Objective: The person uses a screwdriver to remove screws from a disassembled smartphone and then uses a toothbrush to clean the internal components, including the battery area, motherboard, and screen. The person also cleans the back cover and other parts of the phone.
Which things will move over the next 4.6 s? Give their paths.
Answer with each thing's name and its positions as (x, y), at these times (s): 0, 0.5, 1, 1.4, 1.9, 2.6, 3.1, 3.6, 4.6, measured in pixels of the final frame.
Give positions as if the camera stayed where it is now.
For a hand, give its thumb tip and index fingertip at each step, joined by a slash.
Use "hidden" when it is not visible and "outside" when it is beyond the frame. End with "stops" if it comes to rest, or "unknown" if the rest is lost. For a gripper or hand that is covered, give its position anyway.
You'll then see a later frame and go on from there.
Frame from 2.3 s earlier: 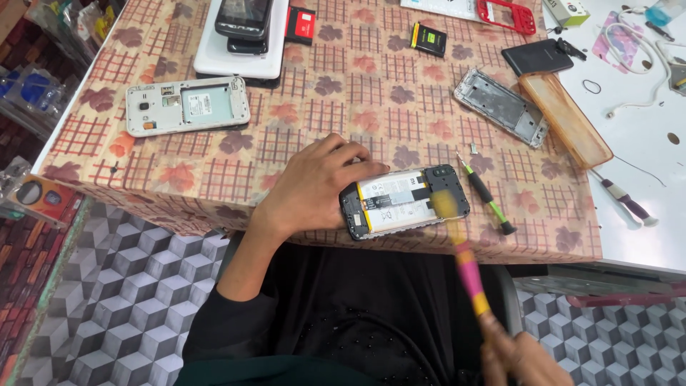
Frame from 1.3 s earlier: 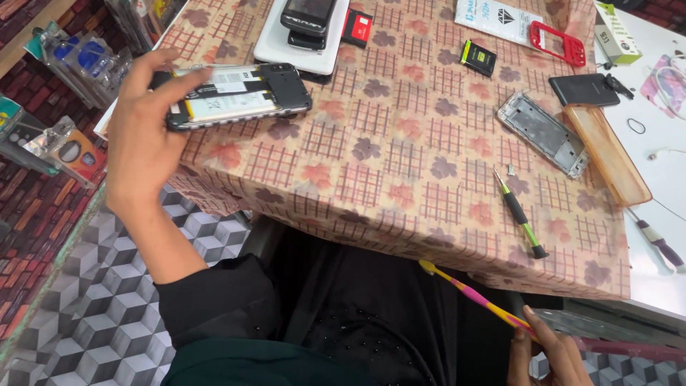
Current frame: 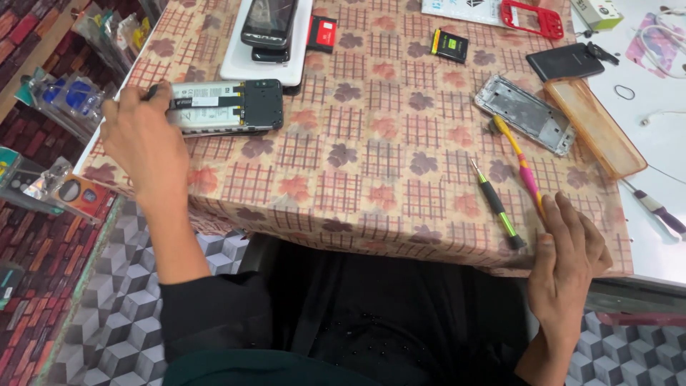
yellow and pink toothbrush: (527, 175) (535, 132) stops
small black phone back cover: (269, 19) (276, 10) (281, 13) outside (382, 169) (395, 172) (412, 159) (424, 162) (430, 192)
left hand: (159, 116)/(165, 86) (259, 31)/(253, 10) (299, 32)/outside outside (382, 164)/(381, 145) (384, 208)/(386, 138) (389, 200)/(393, 150) (389, 195)/(403, 167) (412, 238)/(428, 197)
right hand: (544, 234)/(548, 201) (519, 235)/(538, 207) (544, 243)/(557, 213) (544, 246)/(557, 215) (553, 231)/(576, 207) (415, 201)/(386, 142) (436, 177)/(404, 127) (444, 161)/(414, 105) (455, 174)/(407, 123)

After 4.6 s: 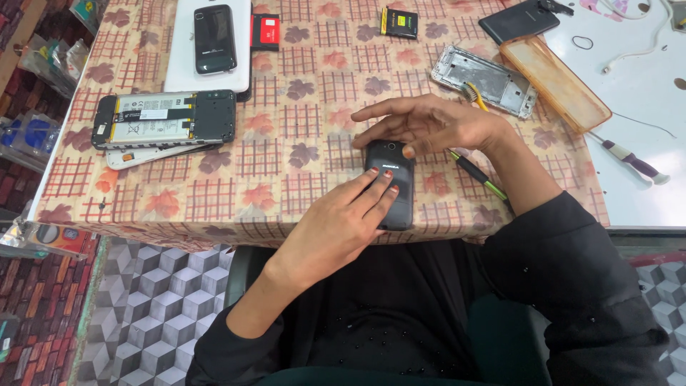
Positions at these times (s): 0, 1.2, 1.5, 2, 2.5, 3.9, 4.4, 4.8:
yellow and pink toothbrush: (480, 101) (480, 101) (480, 101) (480, 101) (480, 101) (510, 135) (536, 133) (417, 206)
small black phone back cover: (390, 184) (399, 178) (393, 168) (393, 163) (358, 125) (347, 137) (353, 155) (359, 163)
left hand: (384, 232)/(392, 189) (400, 217)/(398, 178) (395, 198)/(389, 167) (387, 190)/(380, 158) (327, 149)/(324, 124) (343, 176)/(318, 109) (335, 169)/(333, 116) (360, 200)/(345, 121)
right hand: (415, 161)/(359, 118) (427, 217)/(356, 168) (421, 204)/(359, 155) (418, 170)/(358, 142) (394, 111)/(377, 91) (512, 145)/(532, 133) (525, 169)/(532, 161) (429, 229)/(434, 215)

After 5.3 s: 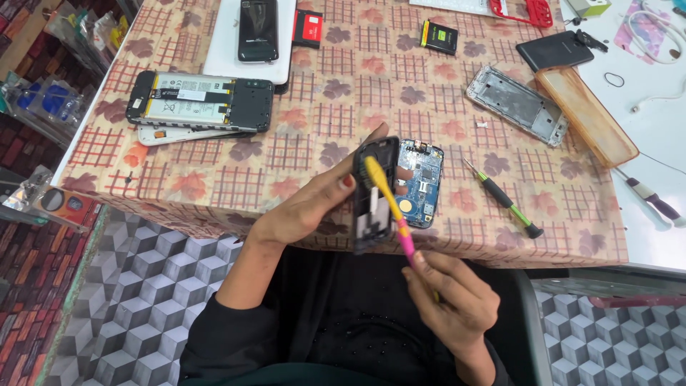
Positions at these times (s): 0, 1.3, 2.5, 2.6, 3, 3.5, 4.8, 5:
yellow and pink toothbrush: (405, 237) (444, 241) (442, 249) (421, 266) (409, 254) (411, 266) (424, 263) (427, 255)
small black phone back cover: (375, 194) (388, 200) (390, 204) (394, 203) (389, 204) (383, 193) stops
left hand: (353, 183)/(383, 131) (367, 173)/(411, 146) (370, 182)/(416, 156) (370, 183)/(417, 156) (367, 177)/(414, 153) (357, 177)/(399, 145) (355, 171)/(390, 138) (355, 171)/(391, 138)
right hand: (411, 263)/(423, 253) (440, 269)/(452, 268) (437, 280)/(449, 288) (433, 280)/(446, 288) (415, 275)/(427, 274) (416, 287)/(427, 293) (431, 284)/(442, 285) (429, 279)/(441, 282)

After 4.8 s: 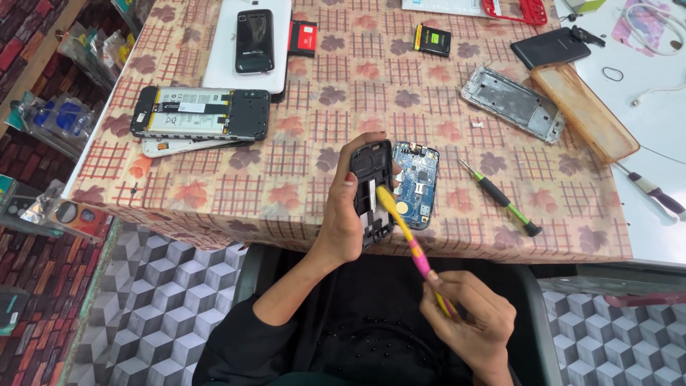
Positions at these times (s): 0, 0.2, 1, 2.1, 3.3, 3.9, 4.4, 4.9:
yellow and pink toothbrush: (420, 259) (424, 252) (431, 279) (404, 247) (404, 280) (415, 285) (428, 285) (464, 279)
small black phone back cover: (372, 193) (372, 192) (370, 189) (368, 186) (367, 182) (367, 184) (360, 181) (319, 143)
left hand: (346, 172)/(382, 139) (346, 171)/(382, 139) (344, 170)/(377, 135) (341, 167)/(377, 132) (340, 168)/(373, 133) (343, 169)/(374, 133) (331, 165)/(344, 127) (343, 138)/(296, 93)
right hand: (429, 281)/(440, 281) (428, 276)/(439, 278) (436, 299)/(447, 297) (407, 264)/(418, 270) (410, 298)/(422, 303) (416, 304)/(429, 314) (432, 303)/(446, 307) (463, 298)/(475, 296)

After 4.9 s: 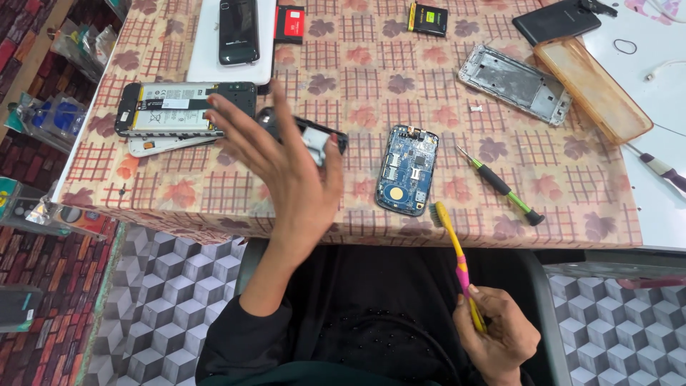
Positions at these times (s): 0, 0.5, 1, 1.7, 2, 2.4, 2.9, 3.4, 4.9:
yellow and pink toothbrush: (463, 274) (462, 272) (465, 272) (462, 255) (455, 234) (439, 216) (429, 202) (416, 198) (448, 224)
small black phone back cover: (305, 138) (266, 139) stops
blue phone motherboard: (407, 170) (410, 173) (408, 183) (310, 137) (303, 146) stops
left hand: (330, 133)/(275, 88) (414, 221)/(406, 171) (429, 224)/(414, 158) (345, 164)/(334, 154) (364, 199)/(345, 168) (385, 226)/(378, 192) (392, 225)/(384, 212) stops
right hand: (463, 294)/(474, 292) (464, 291)/(476, 288) (469, 293)/(480, 290) (469, 280)/(478, 276) (456, 262)/(459, 259) (447, 245)/(453, 245) (434, 232)/(437, 223) (429, 231)/(433, 221) (454, 254)/(456, 245)

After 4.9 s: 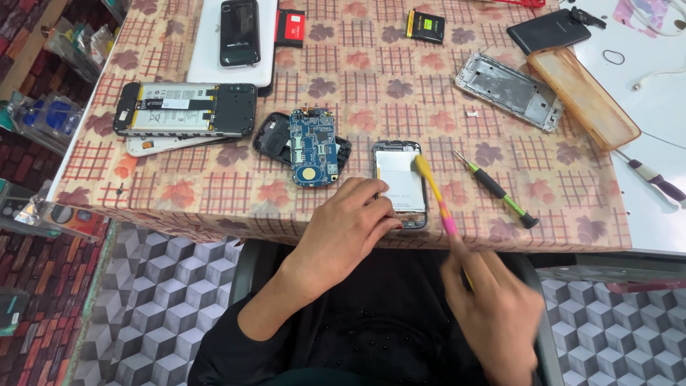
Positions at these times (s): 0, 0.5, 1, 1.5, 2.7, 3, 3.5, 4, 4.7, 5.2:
yellow and pink toothbrush: (449, 225) (427, 240) (472, 243) (436, 278) (460, 283) (468, 228) (486, 223) (498, 274) (490, 256) (484, 261)
blue phone motherboard: (313, 147) (313, 147) (313, 147) (313, 147) (313, 147) (316, 146) (325, 145) (408, 195) stops
phone front frame with white-backed screen: (400, 184) (399, 182) (400, 182) (402, 181) (410, 180) (405, 150) (402, 130) stops
left hand: (398, 224)/(385, 212) (399, 223)/(388, 142) (388, 199)/(391, 155) (378, 199)/(389, 183) (389, 221)/(400, 196) (341, 187)/(328, 142) (334, 176)/(342, 148) (393, 232)/(410, 173) (389, 234)/(395, 187) (389, 233)/(394, 187)
right hand: (455, 255)/(456, 246) (439, 270)/(444, 267) (479, 273)/(487, 267) (454, 301)/(463, 308) (469, 302)/(478, 307) (470, 254)/(477, 250) (492, 248)/(502, 232) (509, 301)/(517, 278) (496, 289)/(503, 266) (498, 295)/(502, 272)

